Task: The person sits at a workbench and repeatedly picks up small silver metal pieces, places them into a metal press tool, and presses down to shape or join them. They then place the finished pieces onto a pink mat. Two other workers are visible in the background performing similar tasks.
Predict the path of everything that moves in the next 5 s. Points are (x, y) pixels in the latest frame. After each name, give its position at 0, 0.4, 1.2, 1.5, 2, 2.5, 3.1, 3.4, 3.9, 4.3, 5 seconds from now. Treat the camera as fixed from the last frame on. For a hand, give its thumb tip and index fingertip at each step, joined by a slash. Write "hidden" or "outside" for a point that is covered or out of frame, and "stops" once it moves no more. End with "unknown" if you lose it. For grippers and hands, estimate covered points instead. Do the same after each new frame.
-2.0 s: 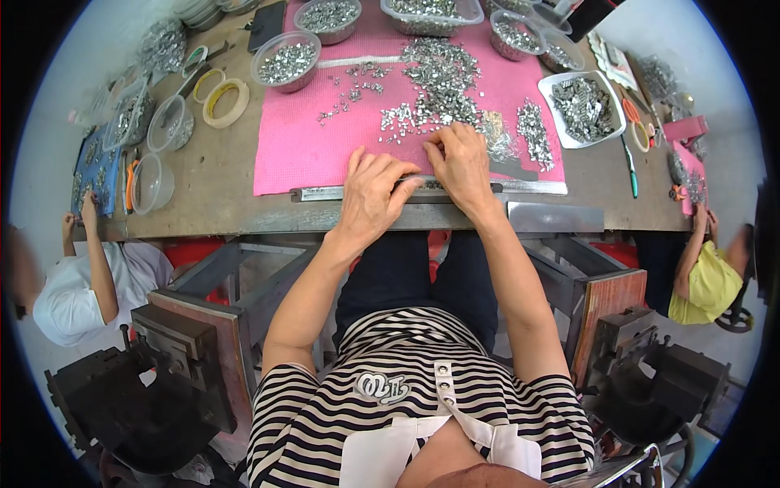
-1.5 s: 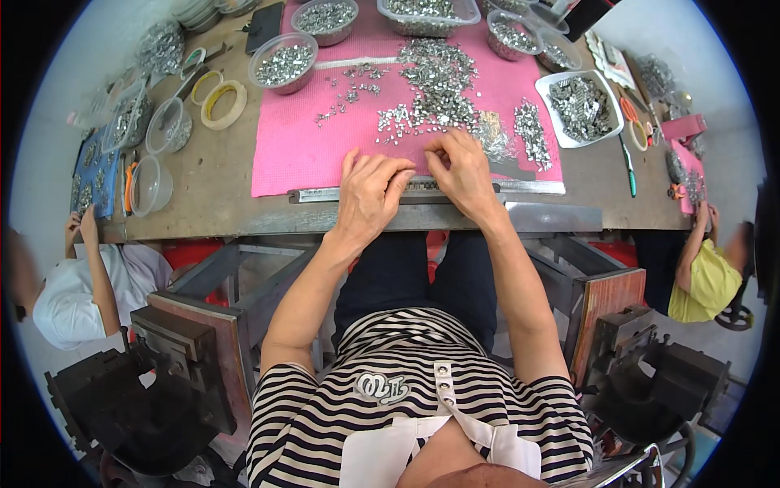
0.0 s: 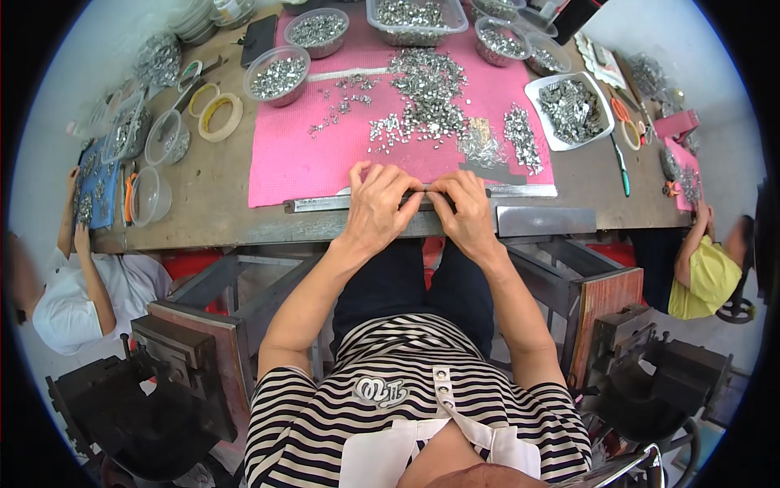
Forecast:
dark metal slotted jig: (424, 201) (422, 197) (438, 198) (439, 198) (425, 199) (424, 201) (455, 193) (430, 198) (439, 209) (447, 219) (444, 212)
silver metal sliding strip: (319, 205) (319, 205) (319, 205) (319, 205) (319, 205) (339, 206) (463, 192) (448, 194) (440, 202) stops
left hand: (417, 195)/(414, 187) (417, 153)/(417, 146) (426, 192)/(424, 188) (428, 192)/(426, 186) (394, 187)/(393, 175) (319, 215)/(308, 192) (428, 200)/(437, 176) (409, 203)/(418, 185) (419, 214)/(425, 203) (427, 224)/(437, 209) (429, 216)/(431, 195)
right hand: (432, 194)/(434, 189) (437, 164)/(440, 157) (461, 190)/(461, 187) (462, 190)/(461, 185) (459, 188)/(458, 182) (473, 190)/(477, 181) (479, 199)/(487, 187) (463, 211)/(467, 200) (488, 187)/(488, 173) (472, 76)/(470, 70) (444, 119)/(449, 118)

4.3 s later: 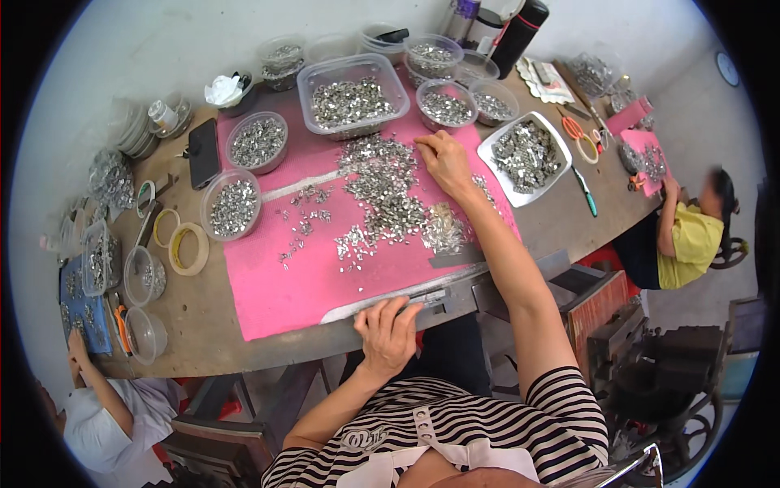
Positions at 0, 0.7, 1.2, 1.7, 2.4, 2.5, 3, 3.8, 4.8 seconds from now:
dark metal slotted jig: (427, 301) (422, 297) (419, 288) (419, 287) (417, 292) (419, 295) (407, 297) stops
silver metal sliding strip: (424, 299) (418, 302) (417, 302) (417, 300) (415, 300) (416, 304) (403, 305) stops
left hand: (409, 315)/(415, 303) (409, 307)/(407, 293) (413, 301)/(408, 287) (413, 302)/(407, 287) (413, 309)/(409, 291) (407, 300)/(405, 280) (365, 171)/(361, 163) (387, 262)/(387, 255) (380, 267)/(375, 265)
right hand: (420, 147)/(416, 140) (402, 212)/(407, 209) (401, 253)/(401, 246) (437, 286)/(438, 281) (439, 293)/(438, 286) (437, 266)/(437, 259) (387, 170)/(386, 163) (426, 252)/(422, 244) (430, 286)/(431, 282)

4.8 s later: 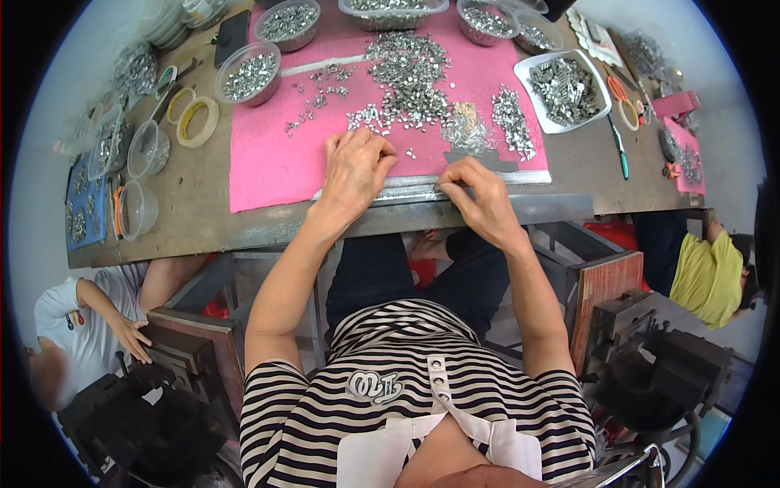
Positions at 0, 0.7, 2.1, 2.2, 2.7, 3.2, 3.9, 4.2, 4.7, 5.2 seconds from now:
left hand: (393, 158)/(389, 154) (414, 181)/(414, 175) (412, 148)/(412, 144) (413, 117)/(412, 113) (396, 51)/(399, 45) (424, 148)/(427, 142) (410, 162)/(411, 158) (412, 163)/(410, 158) (410, 170)/(411, 166) (421, 189)/(420, 184)
right hand: (443, 185)/(445, 182) (439, 194)/(439, 186) (458, 184)/(453, 177) (458, 184)/(453, 177) (457, 183)/(452, 176) (442, 137)/(440, 129) (447, 177)/(447, 175) (447, 182)/(447, 180) (441, 190)/(444, 186) (442, 193)/(442, 188)

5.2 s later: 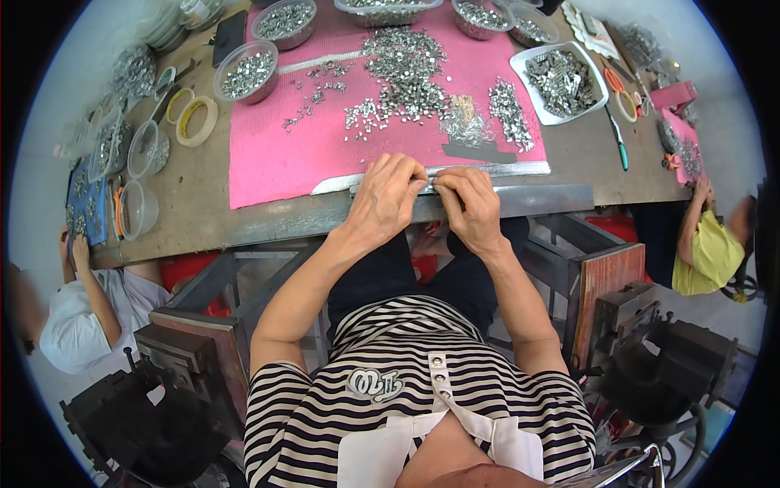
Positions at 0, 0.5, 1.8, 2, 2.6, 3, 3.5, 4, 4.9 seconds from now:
dark metal slotted jig: (424, 187) (429, 187) (411, 189) (408, 188) (408, 187) (408, 189) (421, 187) (421, 187) (414, 187)
left hand: (420, 181)/(419, 176) (418, 183)/(418, 179) (433, 136)/(435, 132) (438, 136)/(439, 132) (429, 131)/(431, 126) (433, 133)/(431, 126) (407, 144)/(416, 136) (415, 174)/(419, 164) (418, 184)/(423, 167)
right hand: (440, 186)/(441, 181) (455, 168)/(455, 163) (454, 173)/(457, 169) (441, 184)/(445, 182) (440, 183)/(443, 181) (440, 187)/(439, 179) (438, 128)/(437, 122) (439, 174)/(443, 170) (435, 190)/(435, 184)

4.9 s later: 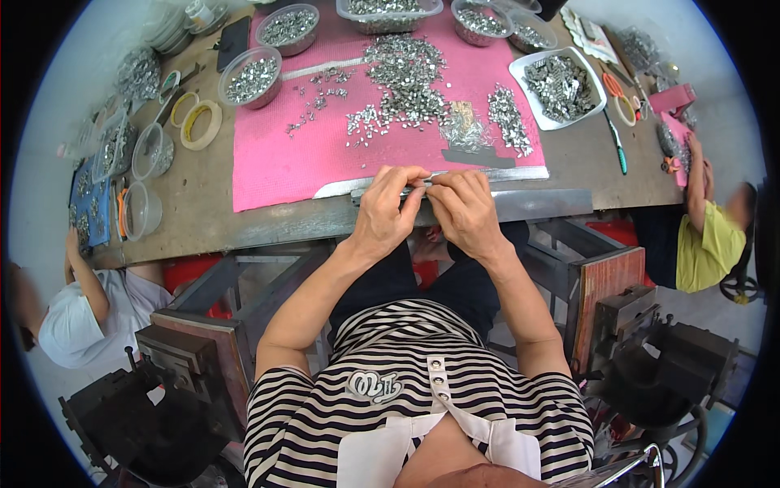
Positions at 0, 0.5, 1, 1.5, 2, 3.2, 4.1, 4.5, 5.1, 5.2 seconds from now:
left hand: (418, 189)/(422, 172) (421, 190)/(424, 173) (424, 197)/(435, 189) (359, 170)/(355, 163) (337, 127)/(344, 129) (349, 148)/(346, 140) (360, 141)/(353, 136) (359, 143)/(353, 139) (357, 138)/(355, 135) (354, 145)/(353, 143)
right hand: (435, 195)/(435, 189) (454, 181)/(453, 176) (447, 166)/(445, 161) (372, 134)/(372, 131) (400, 156)/(404, 153) (401, 161)/(404, 158) (406, 180)/(408, 174) (395, 194)/(394, 187) stops

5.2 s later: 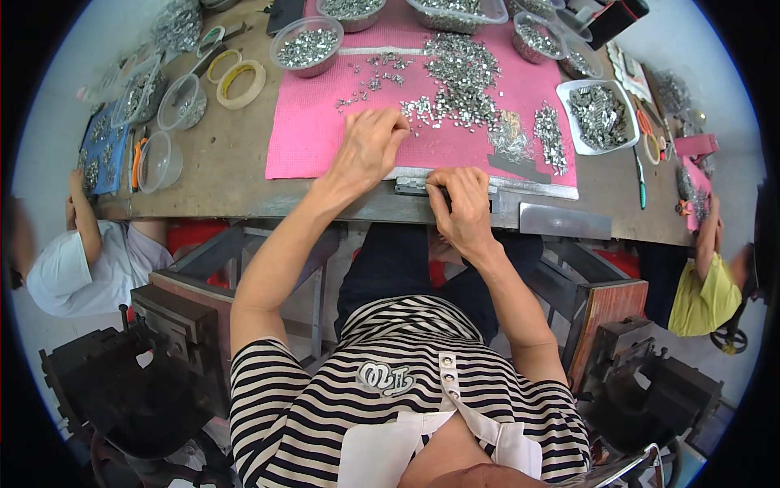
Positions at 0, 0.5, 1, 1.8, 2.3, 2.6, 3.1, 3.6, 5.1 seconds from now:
silver metal sliding strip: (412, 185) (435, 186) (447, 186) stops
small bunch of silver metal pieces: (379, 73) (379, 73) (379, 73) (379, 73) (390, 70) (395, 69) (398, 67) (398, 71) (372, 80)
left hand: (402, 133)/(401, 131) (415, 183)/(413, 179) (415, 187)/(415, 180) (396, 117)/(400, 106) (390, 81)/(392, 74) (408, 81)/(412, 68) (408, 78)/(414, 63) (404, 79)/(405, 64) (365, 80)/(363, 74)
right hand: (431, 188)/(433, 184) (458, 185)/(458, 171) (492, 162)/(487, 148) (509, 170)/(505, 158) stops

